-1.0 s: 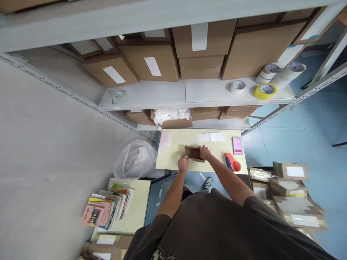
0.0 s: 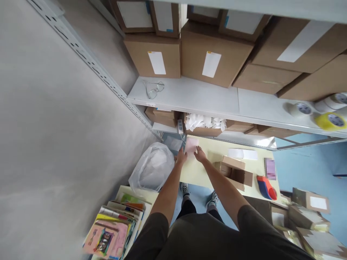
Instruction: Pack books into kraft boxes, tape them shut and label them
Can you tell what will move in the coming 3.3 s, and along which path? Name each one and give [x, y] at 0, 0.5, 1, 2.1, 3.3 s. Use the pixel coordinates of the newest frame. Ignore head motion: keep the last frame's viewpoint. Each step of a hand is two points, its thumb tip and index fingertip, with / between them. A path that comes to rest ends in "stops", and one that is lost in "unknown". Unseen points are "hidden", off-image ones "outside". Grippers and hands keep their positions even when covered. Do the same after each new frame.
small kraft box: [234, 173] [234, 173] [234, 173] [234, 173] [222, 168]
pale pink wrapped book: [191, 146] [186, 151] [223, 162] [226, 173] [220, 170]
left hand: [187, 153]/[184, 147] [186, 154]/[183, 149] [217, 162]/[213, 156] [222, 178]/[220, 174] [211, 171]/[209, 164]
right hand: [195, 153]/[195, 147] [190, 155]/[189, 151] [228, 162]/[226, 161] [229, 173]/[229, 171] [235, 177]/[234, 172]

